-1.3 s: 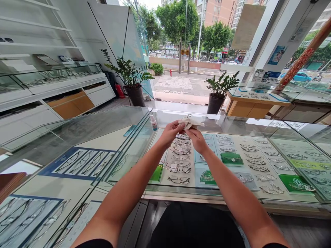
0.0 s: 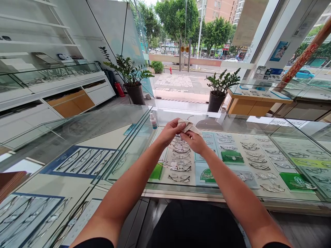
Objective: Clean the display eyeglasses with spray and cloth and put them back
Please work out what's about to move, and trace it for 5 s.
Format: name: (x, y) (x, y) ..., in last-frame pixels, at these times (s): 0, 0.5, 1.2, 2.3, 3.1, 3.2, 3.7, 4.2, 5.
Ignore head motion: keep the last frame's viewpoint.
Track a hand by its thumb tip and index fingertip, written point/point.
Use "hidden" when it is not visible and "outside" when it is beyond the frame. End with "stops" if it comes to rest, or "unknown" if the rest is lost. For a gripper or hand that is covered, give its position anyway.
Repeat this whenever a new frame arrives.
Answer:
thin metal-framed eyeglasses: (187, 123) (186, 123) (186, 124) (184, 121) (185, 123) (186, 122) (188, 121) (195, 117) (191, 120)
beige cleaning cloth: (190, 127) (193, 128) (193, 128) (188, 124) (190, 125) (189, 123) (184, 121) (186, 125) (190, 133)
left hand: (186, 124)/(183, 127) (186, 125)/(182, 127) (187, 125)/(186, 127) (181, 119)/(182, 121) (184, 123)/(184, 123) (186, 126)/(185, 122) (180, 117)/(183, 119) (183, 121)/(187, 123) (188, 127)/(191, 134)
right hand: (180, 134)/(181, 139) (181, 133)/(182, 140) (181, 134)/(180, 138) (184, 130)/(181, 132) (184, 130)/(183, 136) (184, 130)/(183, 134) (189, 127)/(187, 132) (196, 121)/(193, 124) (192, 122)/(187, 122)

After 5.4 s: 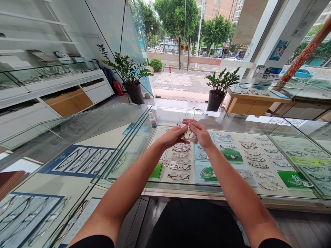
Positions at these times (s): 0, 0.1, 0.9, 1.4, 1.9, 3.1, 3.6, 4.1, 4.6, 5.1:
left hand: (188, 126)/(192, 132) (188, 126)/(191, 131) (192, 133)/(190, 133) (189, 127)/(191, 131) (193, 134)/(191, 133) (192, 129)/(188, 133) stops

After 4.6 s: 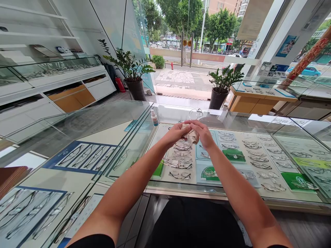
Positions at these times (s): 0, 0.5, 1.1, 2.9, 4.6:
beige cleaning cloth: (192, 136) (193, 136) (191, 135) hidden (188, 128)
right hand: (191, 124)/(186, 124) (191, 124)/(186, 125) (189, 125)/(185, 125) (188, 127)/(185, 125) (186, 129)/(184, 125)

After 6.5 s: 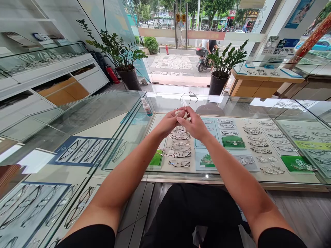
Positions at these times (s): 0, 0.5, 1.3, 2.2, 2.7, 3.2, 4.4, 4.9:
thin metal-framed eyeglasses: (187, 105) (187, 105) (189, 99) (182, 106) (182, 108) (181, 102) (179, 110) (177, 103)
beige cleaning cloth: (181, 115) (185, 121) (175, 105) (182, 108) (186, 109) (173, 107) (168, 113) (158, 108)
left hand: (186, 110)/(190, 113) (187, 114)/(191, 109) (165, 95)/(169, 99) (176, 103)/(184, 101) (177, 103)/(181, 101) (167, 99)/(168, 96) (185, 116)/(181, 98) (174, 102)/(162, 91)
right hand: (178, 118)/(178, 114) (185, 109)/(178, 112) (195, 102)/(188, 106) (183, 113)/(179, 118) (178, 116)/(175, 122) (189, 107)/(184, 112) (190, 112)/(187, 121) (195, 107)/(195, 99)

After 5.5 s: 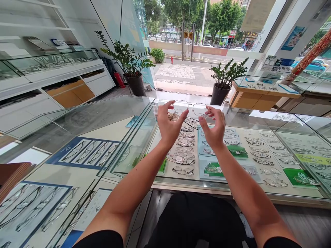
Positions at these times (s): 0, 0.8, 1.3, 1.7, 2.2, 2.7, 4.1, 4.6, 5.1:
thin metal-framed eyeglasses: (190, 110) (190, 109) (190, 110) (190, 111) (194, 114) (193, 117) (191, 114) (189, 113) (190, 116)
beige cleaning cloth: (173, 117) (172, 117) (173, 117) (174, 117) (177, 118) (181, 120) (179, 127) (178, 127) (170, 131)
left hand: (187, 111)/(176, 101) (187, 111)/(174, 101) (187, 111)/(176, 103) (187, 112)/(176, 103) (192, 117)/(183, 105) (193, 121)/(188, 105) (189, 114)/(188, 116) (187, 113)/(186, 115) (186, 119)/(183, 121)
right hand: (200, 117)/(205, 108) (200, 117)/(207, 108) (200, 116)/(207, 108) (199, 116)/(204, 106) (202, 116)/(203, 107) (198, 117)/(197, 119) (189, 137)/(193, 140) (188, 143)/(189, 145) (189, 144)/(190, 146)

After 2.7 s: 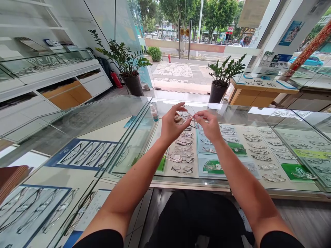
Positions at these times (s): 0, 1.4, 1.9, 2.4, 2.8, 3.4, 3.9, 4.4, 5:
thin metal-framed eyeglasses: (190, 116) (187, 113) (185, 111) (187, 115) (186, 123) (182, 114) (179, 112) (189, 119) (190, 116)
beige cleaning cloth: (178, 118) (176, 126) (175, 126) (167, 130) (155, 137) (156, 141) (167, 134) (174, 135) (176, 133)
left hand: (190, 120)/(184, 103) (186, 113)/(185, 115) (183, 111)/(183, 113) (183, 117)/(180, 119) (176, 139)/(173, 138) (177, 141)/(172, 139) (183, 113)/(177, 121) (188, 117)/(183, 123) (189, 115)/(187, 122)
right hand: (195, 116)/(194, 117) (187, 136)/(190, 138) (186, 142)/(187, 143) (187, 143)/(188, 144) (187, 131)/(190, 134) (191, 121)/(193, 124) (193, 119)/(193, 122) (194, 118)/(192, 119) (192, 120)/(192, 123)

